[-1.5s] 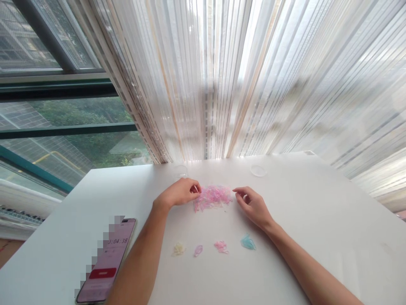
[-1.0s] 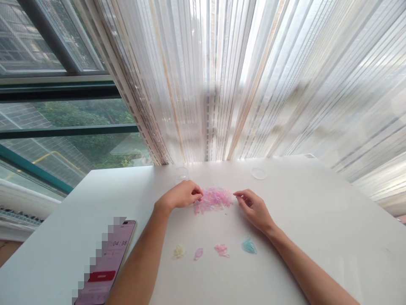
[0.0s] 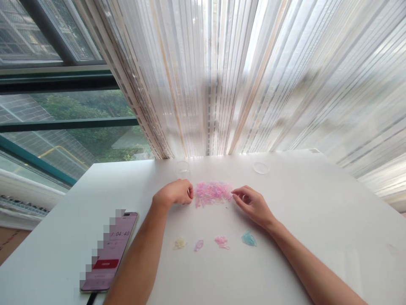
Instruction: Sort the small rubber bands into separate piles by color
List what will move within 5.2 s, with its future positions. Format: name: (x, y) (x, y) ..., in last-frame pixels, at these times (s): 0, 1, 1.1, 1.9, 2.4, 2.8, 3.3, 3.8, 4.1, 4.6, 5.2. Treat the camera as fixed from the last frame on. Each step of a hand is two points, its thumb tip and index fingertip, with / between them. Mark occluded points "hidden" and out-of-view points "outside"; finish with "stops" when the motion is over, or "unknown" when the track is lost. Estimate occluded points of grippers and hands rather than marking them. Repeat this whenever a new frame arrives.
small pink rubber band: hidden hidden hidden hidden hidden hidden hidden hidden hidden (212, 192) (228, 200)
left hand: (186, 204)/(190, 203) (191, 204)/(192, 204) (190, 204)/(192, 203) (191, 205)/(191, 210) (195, 199)/(198, 201) (203, 192)/(203, 195) (207, 189)/(207, 192) (204, 197)/(208, 197) (205, 193)/(207, 195) (214, 193)/(212, 197) (227, 201)/(228, 205)
right hand: (234, 195)/(231, 196) (235, 194)/(232, 197) (235, 194)/(232, 197) (234, 195)/(232, 198) (235, 195)/(232, 198) (235, 195)/(232, 198) (235, 195)/(232, 198) (235, 195)/(232, 198) (235, 195)/(232, 198) (235, 194)/(233, 197) (232, 203)/(230, 205)

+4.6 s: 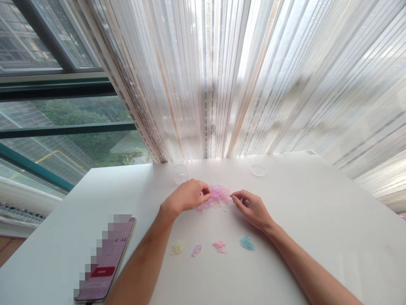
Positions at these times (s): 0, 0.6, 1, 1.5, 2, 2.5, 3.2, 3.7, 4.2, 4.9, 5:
small pink rubber band: (210, 196) (226, 203) (226, 206) (228, 205) (227, 204) (229, 202) (230, 204) (227, 200) (222, 224) (213, 287) (213, 284)
left hand: (211, 196)/(209, 201) (225, 204)/(225, 209) (225, 207)/(225, 208) (229, 206)/(228, 209) (226, 204)/(227, 208) (228, 203)/(228, 206) (228, 204)/(229, 208) (225, 200)/(224, 202) (217, 227)/(220, 230) (211, 290)/(212, 293) (210, 284)/(213, 287)
right hand: (233, 197)/(230, 200) (230, 207)/(227, 209) (230, 206)/(228, 208) (230, 206)/(228, 208) (231, 206)/(229, 207) (233, 204)/(232, 206) (233, 205)/(233, 208) (233, 206)/(233, 206) (228, 226)/(224, 228) (218, 288)/(216, 293) (219, 284)/(216, 288)

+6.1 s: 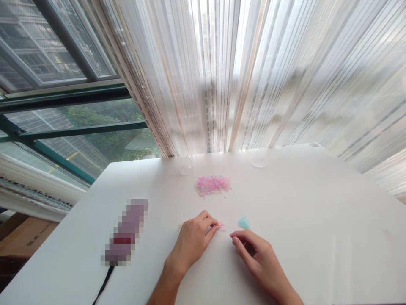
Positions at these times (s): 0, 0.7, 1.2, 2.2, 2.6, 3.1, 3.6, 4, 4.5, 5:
small purple rubber band: hidden hidden hidden (215, 183) (213, 188) (215, 201) (217, 201) (219, 202) stops
left hand: (217, 225)/(220, 228) (214, 224)/(218, 227) (205, 191)/(207, 191) (213, 184)/(215, 183) (212, 189)/(213, 188) (214, 200)/(215, 202) (214, 201)/(216, 203) (216, 205)/(216, 206) (217, 205)/(216, 202) (218, 208)/(218, 205)
right hand: (234, 239)/(229, 240) (235, 240)/(229, 243) (233, 241)/(228, 246) (229, 191)/(229, 191) (223, 193)/(222, 189) (220, 203)/(218, 202) (222, 205)/(220, 207) (221, 201)/(221, 205) (219, 202)/(219, 206) (221, 204)/(219, 206)

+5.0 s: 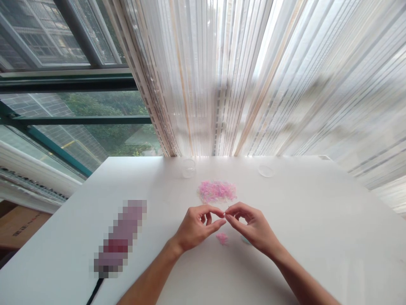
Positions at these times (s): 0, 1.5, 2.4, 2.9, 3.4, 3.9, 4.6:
small purple rubber band: (225, 216) (224, 215) (223, 213) (219, 221) (215, 228) (209, 238) (199, 236)
left hand: (224, 221)/(224, 217) (222, 216)/(222, 216) (219, 212)/(223, 216) (215, 222)/(218, 229) (212, 232)/(213, 223) (207, 236)/(209, 239) (196, 237)/(199, 237)
right hand: (227, 216)/(225, 218) (227, 215)/(227, 218) (228, 212)/(225, 217) (224, 219)/(221, 224) (219, 229)/(217, 233) (221, 229)/(221, 234) (224, 224)/(221, 227)

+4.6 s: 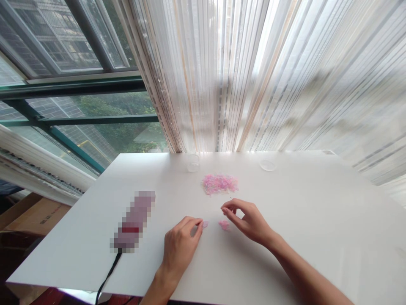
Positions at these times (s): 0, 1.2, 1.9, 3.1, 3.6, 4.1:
small pink rubber band: hidden hidden hidden (234, 191) (227, 185) (225, 186)
left hand: (200, 223)/(203, 223) (209, 196)/(212, 195) (221, 188)/(222, 188) (233, 191)/(235, 193) (226, 186)/(228, 186) (225, 188)/(227, 184)
right hand: (225, 210)/(223, 214) (245, 186)/(243, 189) (235, 191)/(233, 189) (236, 191)/(235, 192) (238, 188)/(238, 191) (236, 190)/(235, 193)

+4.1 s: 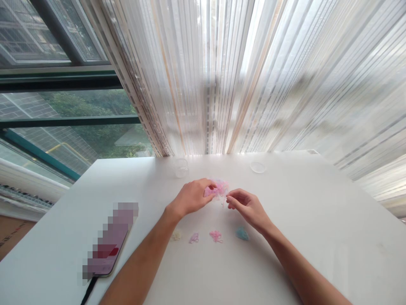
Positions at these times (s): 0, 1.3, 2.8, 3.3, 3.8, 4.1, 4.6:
small pink rubber band: (215, 192) (223, 196) (220, 210) (220, 234) (219, 236) hidden hidden
left hand: (215, 195)/(217, 190) (222, 195)/(220, 201) (216, 211)/(217, 216) (218, 233)/(221, 236) (218, 238)/(220, 236) (213, 209)/(217, 208) (217, 198)/(221, 193)
right hand: (227, 198)/(227, 200) (227, 199)/(227, 203) (224, 210)/(225, 216) (230, 202)/(230, 207) (230, 204)/(228, 208) (233, 198)/(231, 202) (232, 199)/(230, 202)

